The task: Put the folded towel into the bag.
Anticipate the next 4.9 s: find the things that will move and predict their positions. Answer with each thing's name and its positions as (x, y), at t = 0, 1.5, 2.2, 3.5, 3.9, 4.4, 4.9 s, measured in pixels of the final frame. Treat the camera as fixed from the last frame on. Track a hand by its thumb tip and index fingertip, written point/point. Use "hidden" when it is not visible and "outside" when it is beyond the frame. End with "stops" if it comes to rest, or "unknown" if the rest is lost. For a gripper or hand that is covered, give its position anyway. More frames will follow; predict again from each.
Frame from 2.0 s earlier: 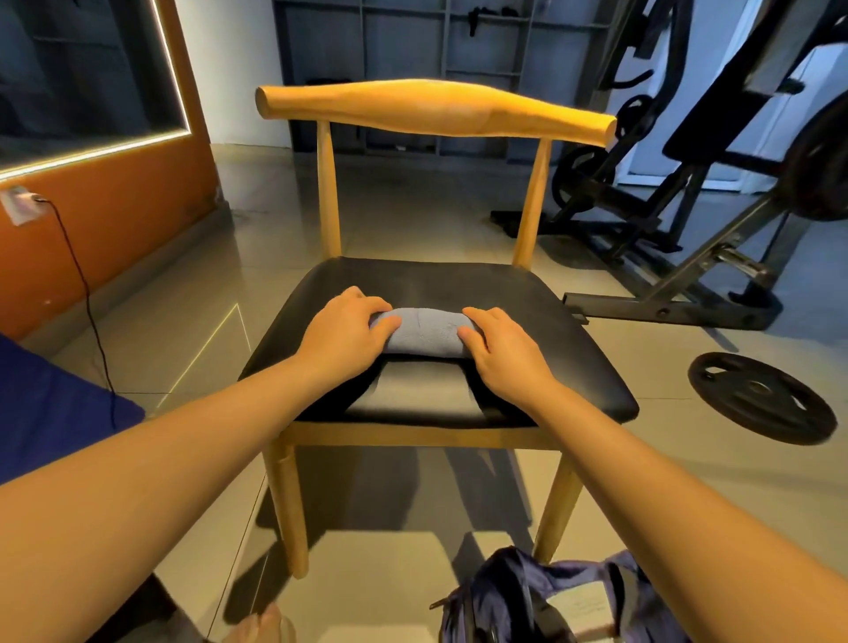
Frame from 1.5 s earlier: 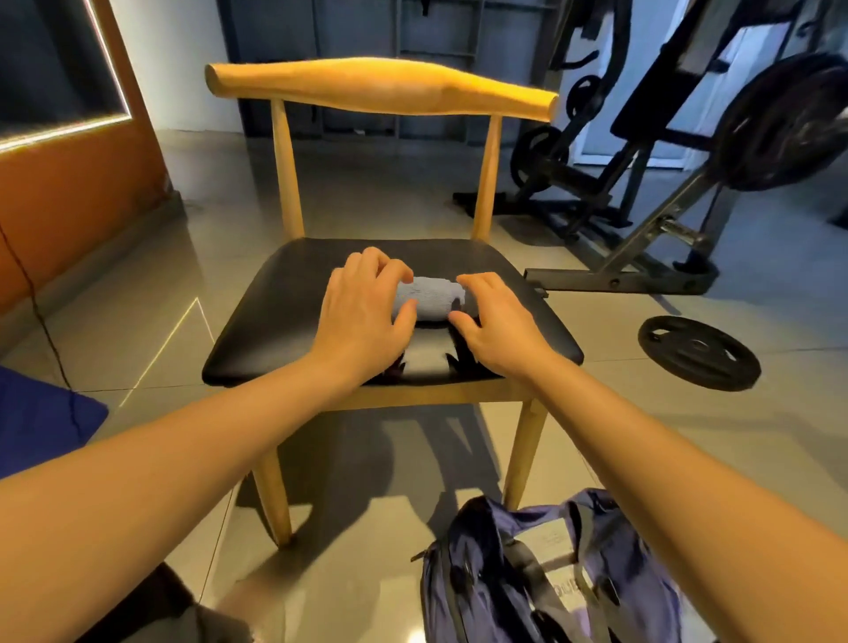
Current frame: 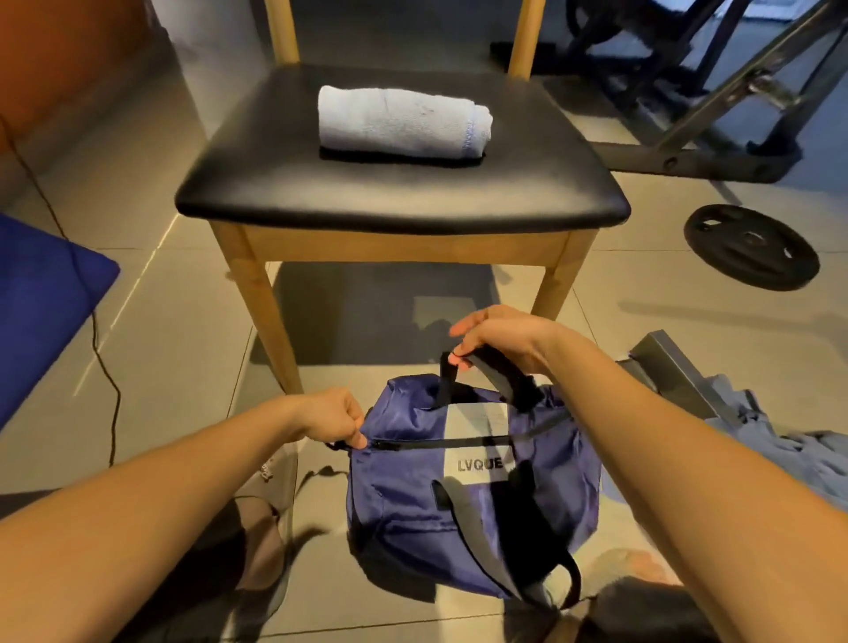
navy duffel bag: (470, 484) (434, 503) (445, 472) (426, 462) (423, 469) (423, 478) (433, 479)
left hand: (356, 446)/(347, 440) (320, 449)/(306, 466) (419, 404)/(403, 398) (389, 367)/(385, 374) (376, 363)/(375, 381) (422, 403)/(420, 380) (424, 517)/(433, 457)
right hand: (455, 358)/(455, 352) (440, 437)/(458, 443) (566, 391)/(577, 391) (433, 466)/(425, 461) (462, 524)/(468, 515) (480, 479)/(481, 484) (549, 434)/(563, 441)

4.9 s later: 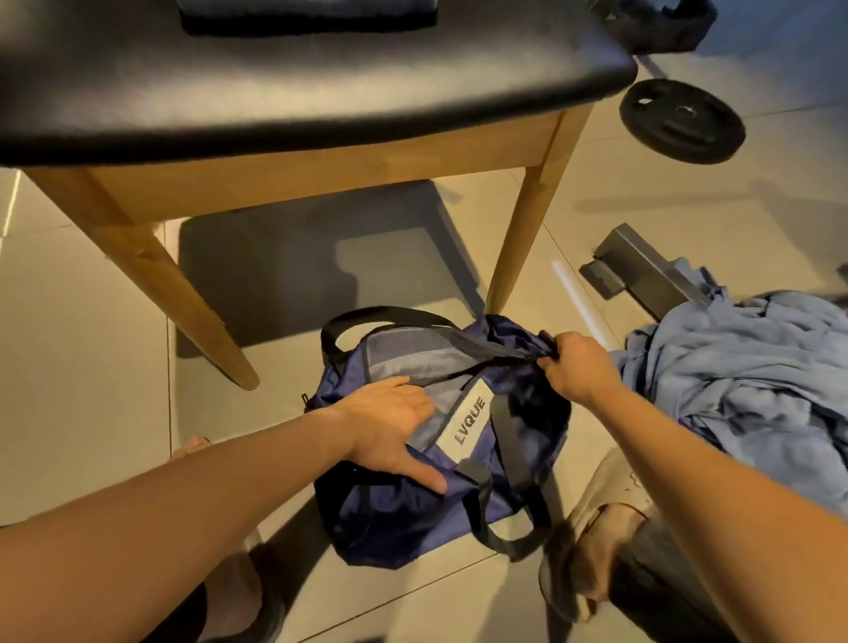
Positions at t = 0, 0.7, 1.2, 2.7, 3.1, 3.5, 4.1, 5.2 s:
rolled light blue towel: (307, 7) (307, 7) (307, 7) (307, 7) outside outside (469, 323) (422, 381)
navy duffel bag: (437, 437) (445, 446) (441, 446) (414, 359) stops
left hand: (442, 485)/(429, 413) (449, 517)/(435, 468) (414, 531)/(368, 479) (374, 214)/(362, 219) outside outside (403, 242)/(429, 225) (421, 339)/(425, 330)
right hand: (544, 358)/(560, 362) (529, 356)/(548, 358) (476, 383)/(476, 350) (438, 115)/(438, 136) outside outside (454, 259)/(396, 293) (401, 361)/(410, 342)

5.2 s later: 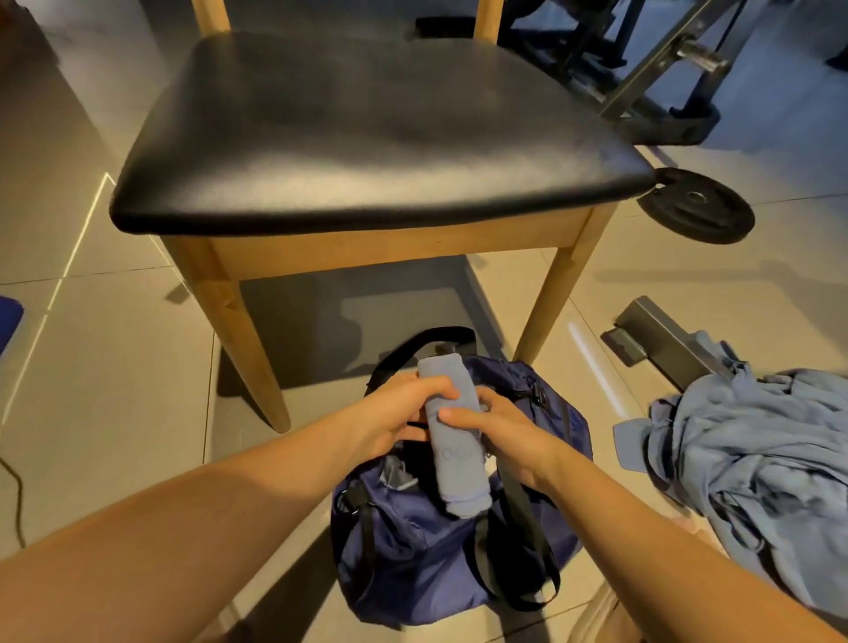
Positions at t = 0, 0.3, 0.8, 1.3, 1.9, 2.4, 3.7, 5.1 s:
rolled light blue towel: (454, 435) (473, 443) (426, 464) (423, 454) (440, 472) (416, 470) (395, 485) (395, 485)
navy duffel bag: (453, 497) (452, 485) (458, 480) (453, 470) (459, 486) (451, 480) (445, 489) (446, 500)
left hand: (457, 394)/(459, 385) (431, 398)/(414, 397) (398, 397)/(389, 384) (389, 384)/(393, 382) (391, 412)/(392, 409) (387, 416)/(385, 410) (381, 418)/(391, 395) (396, 495)/(403, 408)
right hand: (437, 413)/(445, 396) (459, 428)/(467, 432) (439, 466)/(454, 465) (426, 441)/(431, 437) (442, 450)/(440, 448) (412, 441)/(413, 427) (437, 455)/(424, 451) (446, 506)/(437, 481)

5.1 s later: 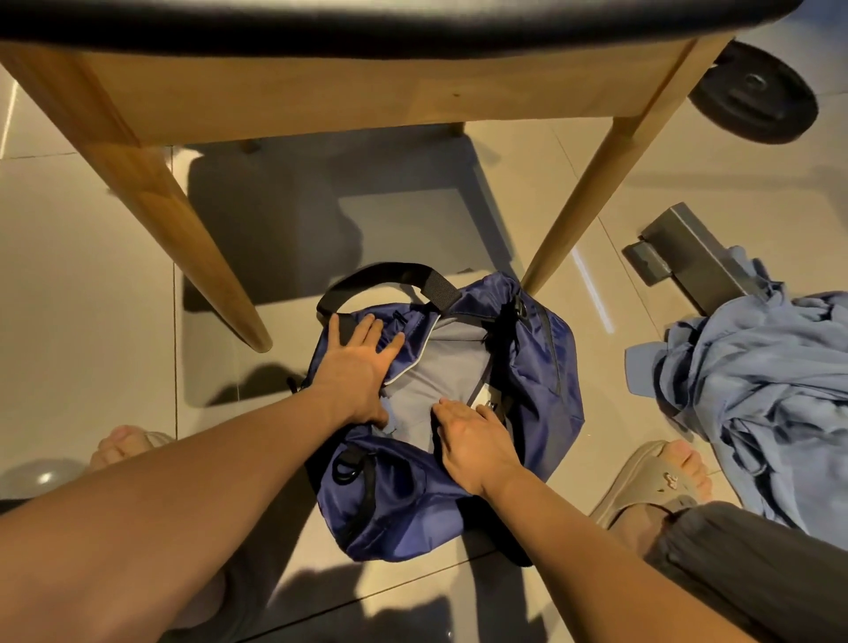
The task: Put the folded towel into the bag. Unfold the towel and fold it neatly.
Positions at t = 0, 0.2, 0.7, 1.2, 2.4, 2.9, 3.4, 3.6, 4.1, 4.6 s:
navy duffel bag: (444, 422) (446, 417) (446, 311) stops
light blue Yoga Fitness towel: hidden hidden hidden (788, 349) outside outside hidden outside outside outside
left hand: (391, 419)/(399, 328) (407, 426)/(403, 335) (617, 327)/(597, 324) (766, 387)/(751, 373) outside unknown
right hand: (444, 430)/(435, 405) (456, 413)/(454, 407) (690, 336)/(689, 342) (840, 383)/(847, 351) outside outside unknown

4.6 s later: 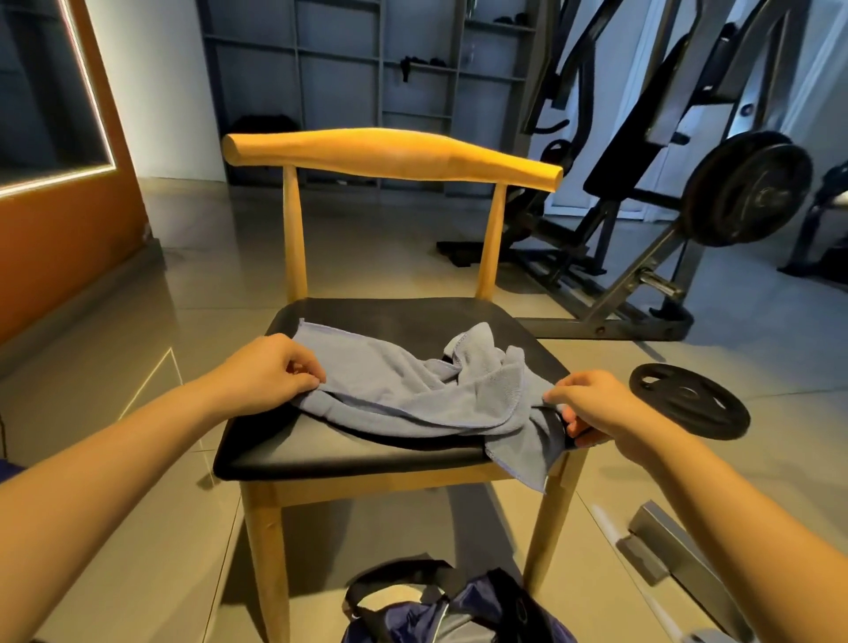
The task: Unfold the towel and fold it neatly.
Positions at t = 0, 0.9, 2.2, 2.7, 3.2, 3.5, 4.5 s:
light blue Yoga Fitness towel: (431, 391) (465, 326) (454, 376) (475, 380) (473, 401) (475, 404) (479, 409)
left hand: (319, 376)/(330, 381) (336, 306)/(341, 310) (435, 387)/(444, 393) (465, 361)/(468, 364) (498, 363)/(499, 361) (497, 367)/(490, 366) (487, 391)/(476, 392)
right hand: (546, 398)/(551, 403) (540, 164)/(540, 151) (495, 346)/(499, 365) (514, 358)/(507, 355) (492, 374)/(478, 388) (493, 380)/(474, 388) (510, 389)/(507, 403)

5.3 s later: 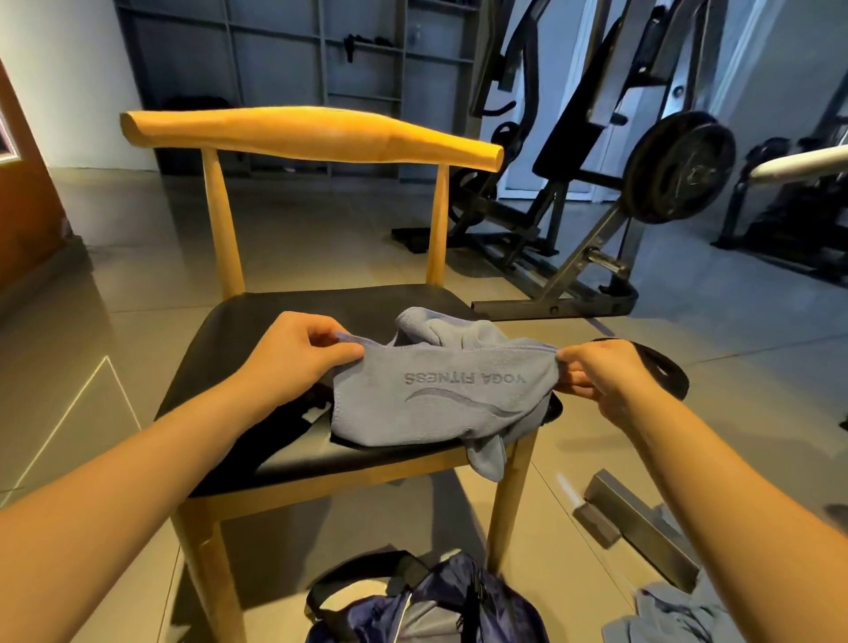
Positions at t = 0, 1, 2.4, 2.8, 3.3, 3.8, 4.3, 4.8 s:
light blue Yoga Fitness towel: (448, 391) (460, 381) (473, 402) (463, 408) (463, 427) (443, 364) (441, 375) (416, 341)
left hand: (361, 343)/(363, 350) (392, 335)/(402, 336) (407, 305)/(413, 303) (406, 319)/(410, 316) (417, 340)/(418, 336) (310, 278)/(317, 266) (296, 281)/(301, 275) (247, 226)/(256, 223)
right hand: (560, 361)/(559, 359) (492, 333)/(512, 331) (454, 260)/(464, 290) (439, 298)/(451, 313) (426, 338)/(446, 351) (534, 213)/(523, 259) (544, 306)/(539, 307) (515, 224)/(524, 238)

